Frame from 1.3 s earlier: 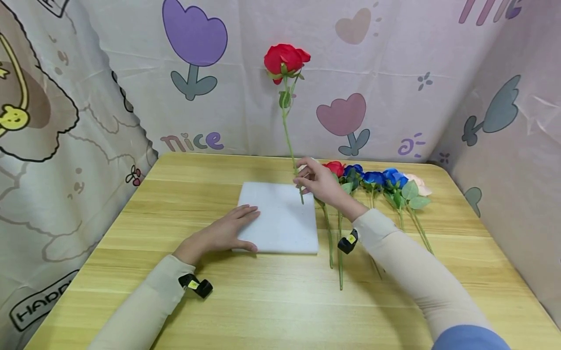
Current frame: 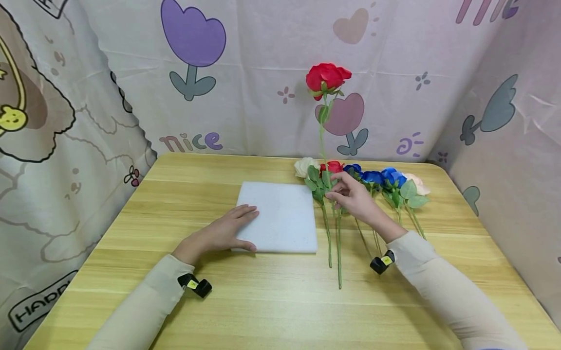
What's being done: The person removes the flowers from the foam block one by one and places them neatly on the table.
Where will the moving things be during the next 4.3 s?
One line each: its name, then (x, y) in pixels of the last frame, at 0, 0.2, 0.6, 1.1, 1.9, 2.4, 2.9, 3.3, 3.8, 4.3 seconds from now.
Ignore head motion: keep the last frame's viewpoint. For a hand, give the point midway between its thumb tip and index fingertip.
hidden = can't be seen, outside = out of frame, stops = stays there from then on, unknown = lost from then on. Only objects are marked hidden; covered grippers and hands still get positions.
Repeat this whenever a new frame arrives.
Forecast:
long-stemmed red rose: (322, 125) (328, 130) (341, 136) (358, 143) (391, 160) (409, 170) (426, 183) (434, 191) (440, 202) (438, 209)
right hand: (323, 188) (329, 192) (342, 196) (360, 203) (394, 216) (414, 224) (433, 237) (444, 245) (451, 252) (452, 257)

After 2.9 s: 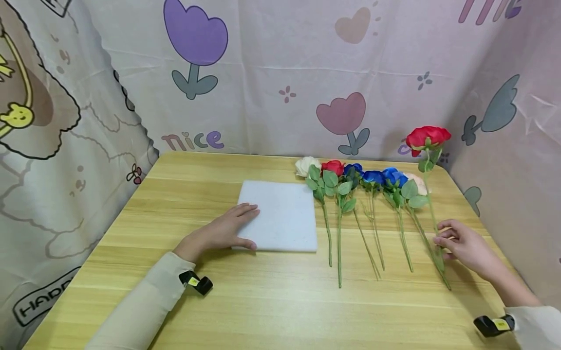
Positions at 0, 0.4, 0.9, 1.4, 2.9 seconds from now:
long-stemmed red rose: (427, 183) (435, 191) (440, 202) (438, 209) (437, 215)
right hand: (433, 236) (444, 245) (451, 253) (452, 257) (450, 258)

